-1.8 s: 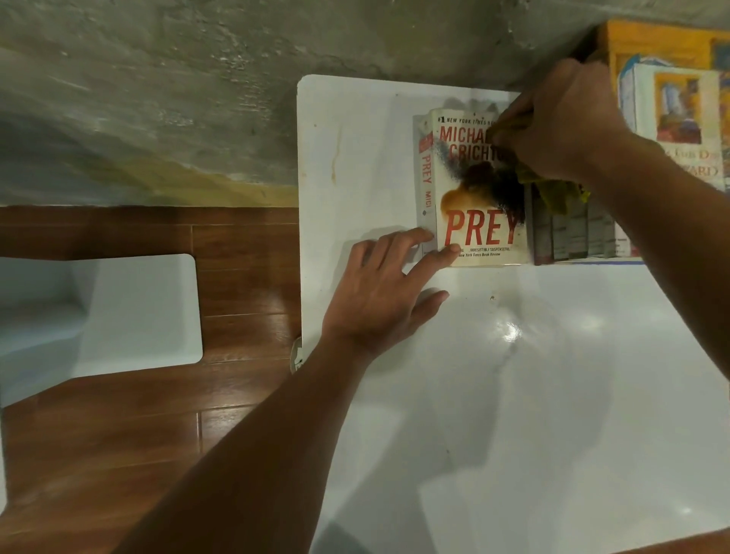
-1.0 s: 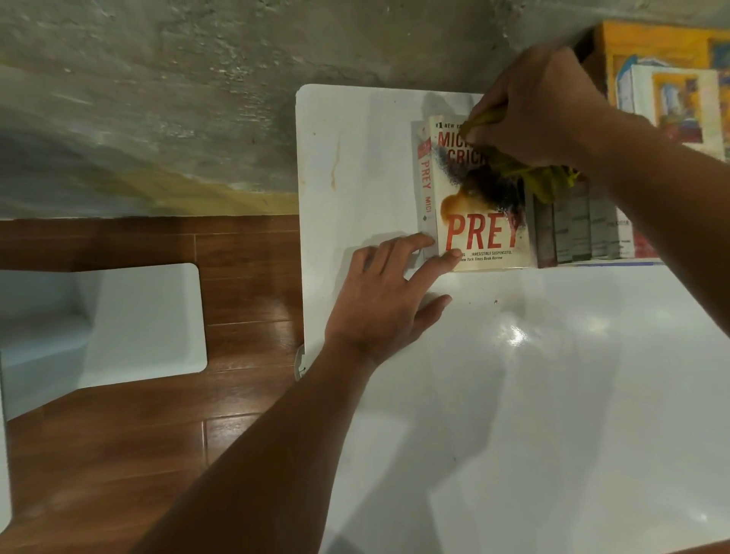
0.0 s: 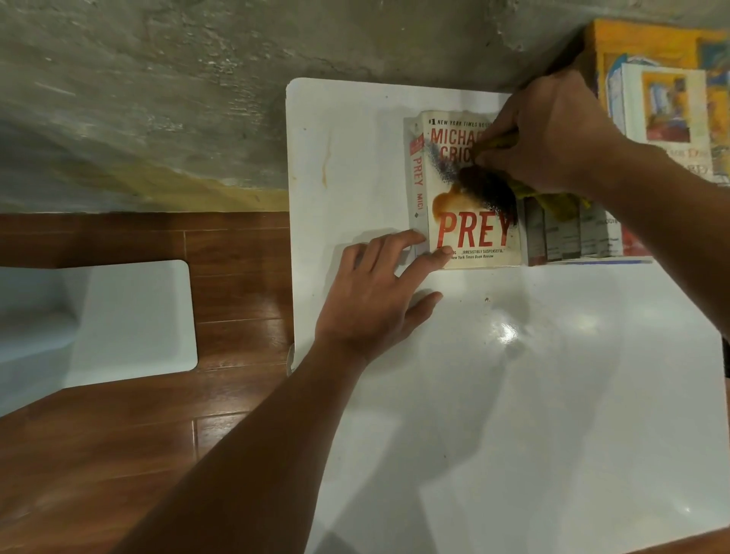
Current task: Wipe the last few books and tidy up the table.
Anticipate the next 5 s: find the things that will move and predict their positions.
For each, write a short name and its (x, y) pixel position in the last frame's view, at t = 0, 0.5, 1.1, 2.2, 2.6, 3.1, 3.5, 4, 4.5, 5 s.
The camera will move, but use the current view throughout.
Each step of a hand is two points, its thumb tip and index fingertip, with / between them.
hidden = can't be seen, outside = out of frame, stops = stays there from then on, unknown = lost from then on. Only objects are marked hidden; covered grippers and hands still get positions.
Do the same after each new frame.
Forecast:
yellow-green cloth: (538, 198) (544, 209) (539, 186) (492, 186) (493, 208) (514, 201) (515, 212) (518, 212) (522, 200) (513, 171)
right hand: (470, 143)/(484, 119) (470, 154)/(501, 128) (479, 121)/(493, 105) (478, 191)/(472, 160) (484, 215)/(478, 191) (487, 125)/(492, 116) (460, 147)/(468, 127) (464, 157)/(469, 135) (479, 130)/(491, 119) (458, 107)/(484, 78)

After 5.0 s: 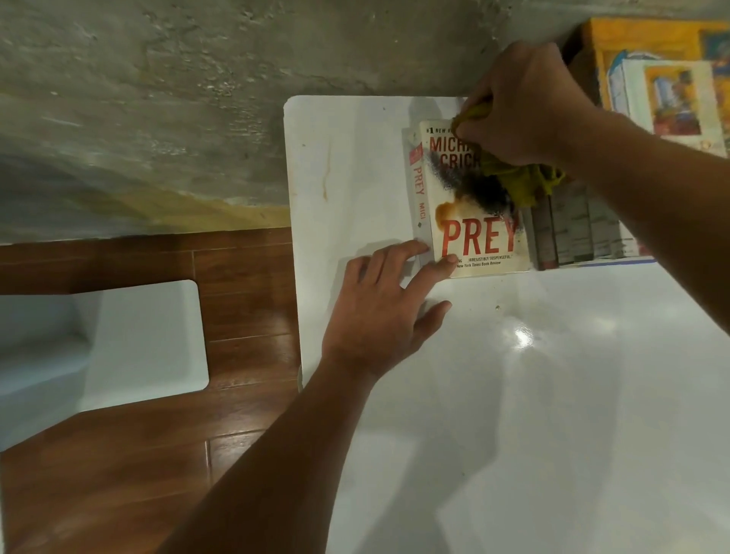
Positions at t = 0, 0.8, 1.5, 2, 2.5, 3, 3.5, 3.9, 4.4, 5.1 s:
yellow-green cloth: (517, 175) (533, 197) (528, 218) (521, 176) (516, 176) (517, 178) (518, 206) (524, 225) (527, 237) (511, 214)
right hand: (455, 114)/(481, 85) (456, 170)/(461, 142) (455, 175)/(467, 154) (473, 118)/(480, 103) (453, 122)/(464, 101) (449, 137)/(456, 112) (451, 170)/(457, 144) (452, 193)/(458, 163) (450, 217)/(457, 182) (455, 155)/(474, 138)

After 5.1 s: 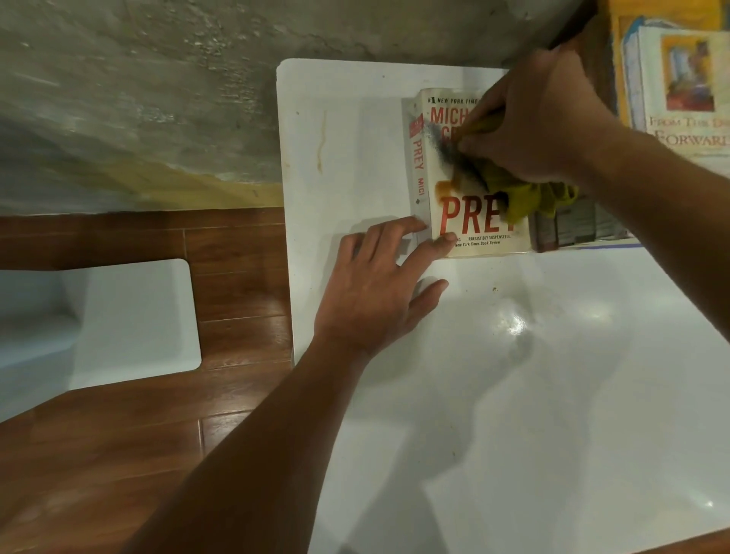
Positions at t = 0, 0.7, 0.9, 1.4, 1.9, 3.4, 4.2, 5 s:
yellow-green cloth: (516, 190) (523, 187) (532, 170) (517, 162) (521, 153) (513, 190) (500, 207) (475, 231)
left hand: (439, 277)/(433, 234) (441, 276)/(433, 234) (440, 277)/(431, 234) (440, 275)/(432, 233) (440, 277)/(434, 233) (440, 276)/(432, 233) (444, 276)/(419, 223) (444, 277)/(408, 224)
right hand: (460, 125)/(480, 108) (459, 135)/(471, 114) (474, 116)/(491, 92) (457, 99)/(471, 83) (463, 87)/(475, 66) (447, 148)/(448, 126) (455, 140)/(455, 125) (448, 241)/(441, 219)

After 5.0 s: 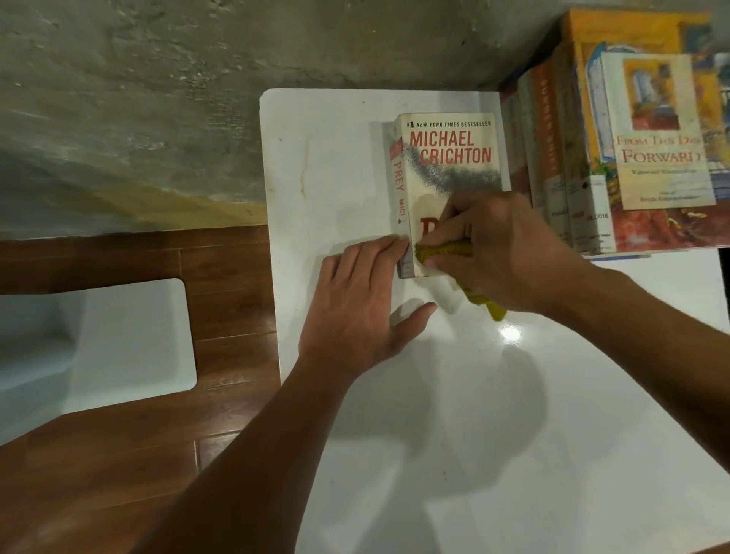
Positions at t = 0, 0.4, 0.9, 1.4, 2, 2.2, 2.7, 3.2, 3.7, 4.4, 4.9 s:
yellow-green cloth: (454, 250) (504, 208) (485, 219) (460, 206) (441, 261) (473, 322) outside hidden hidden hidden hidden
left hand: (427, 296)/(391, 244) (427, 296)/(393, 241) (431, 292)/(397, 245) (426, 290)/(394, 239) (420, 299)/(398, 244) (419, 285)/(398, 243) outside unknown
right hand: (428, 261)/(422, 239) (506, 149)/(470, 147) (511, 152)/(491, 154) (416, 150)/(413, 144) (427, 253)/(425, 253) (447, 263)/(438, 253) unknown

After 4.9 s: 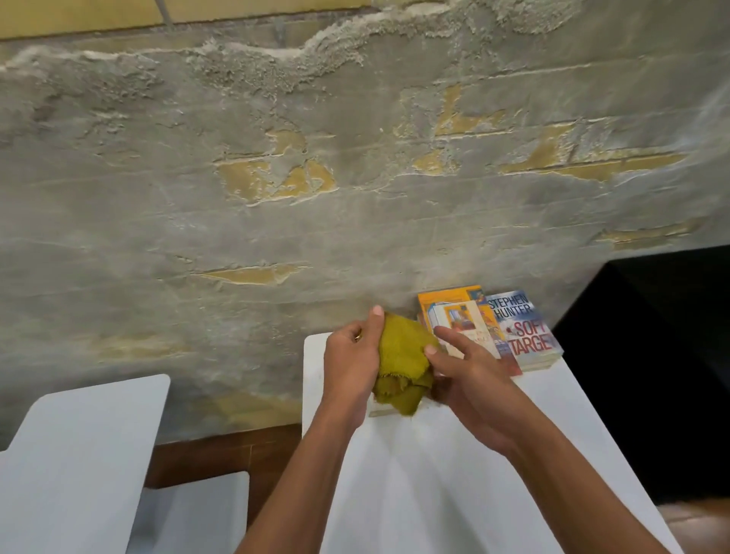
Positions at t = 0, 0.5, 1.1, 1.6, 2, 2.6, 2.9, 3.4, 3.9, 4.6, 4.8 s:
Prey paperback book: (380, 409) (380, 409) (380, 409) (380, 409) (380, 409) (380, 409) (380, 409) (380, 409) (380, 409) (380, 409) (357, 350)
yellow-green cloth: (403, 362) (414, 383) (389, 336) (370, 337) (367, 344) (374, 393) (374, 406) (376, 335) (376, 358) (403, 442) (423, 453)
left hand: (379, 300)/(393, 328) (393, 364)/(408, 378) (374, 398)/(361, 382) (374, 401)/(363, 387) (374, 404)/(362, 388) (349, 400)/(345, 387) (348, 399)/(346, 388) (357, 399)/(359, 391) (361, 401)/(360, 394) (360, 394)/(361, 390) (364, 373)/(368, 385)
right hand: (424, 347)/(425, 328) (418, 384)/(414, 361) (382, 339)/(385, 328) (370, 341)/(367, 333) (370, 355)/(368, 349) (384, 408)/(373, 399) (378, 423)/(366, 410) (378, 339)/(375, 326) (379, 364)/(371, 354) (406, 452)/(398, 436) (421, 456)/(418, 440)

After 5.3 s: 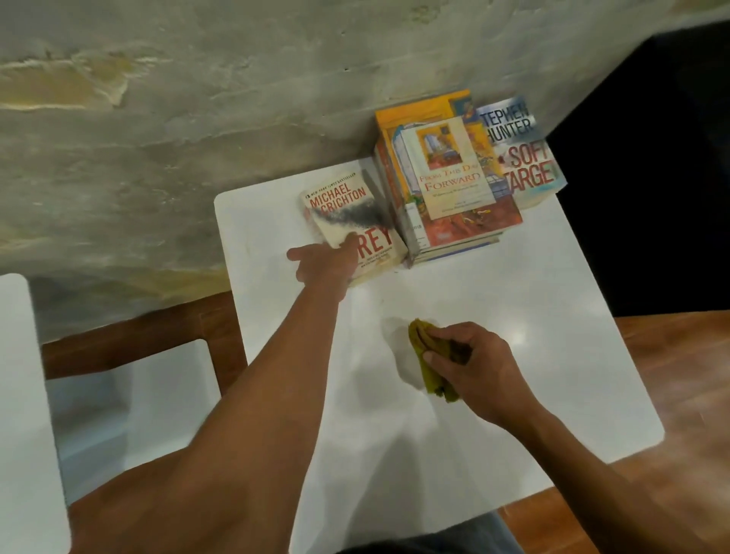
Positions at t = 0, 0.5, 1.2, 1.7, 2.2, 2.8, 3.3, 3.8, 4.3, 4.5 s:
Prey paperback book: (354, 224) (311, 256) (419, 244) (591, 336) outside outside outside outside outside (656, 212)
yellow-green cloth: (435, 355) (423, 349) (519, 280) (667, 358) outside hidden hidden hidden outside (653, 409)
left hand: (354, 229)/(309, 249) (297, 262)/(291, 263) (397, 276)/(378, 259) (531, 367)/(501, 316) (683, 471)/(612, 325) unknown
right hand: (426, 354)/(428, 328) (417, 344)/(416, 314) (508, 304)/(510, 252) (643, 387)/(654, 335) (696, 513)/(720, 455) unknown

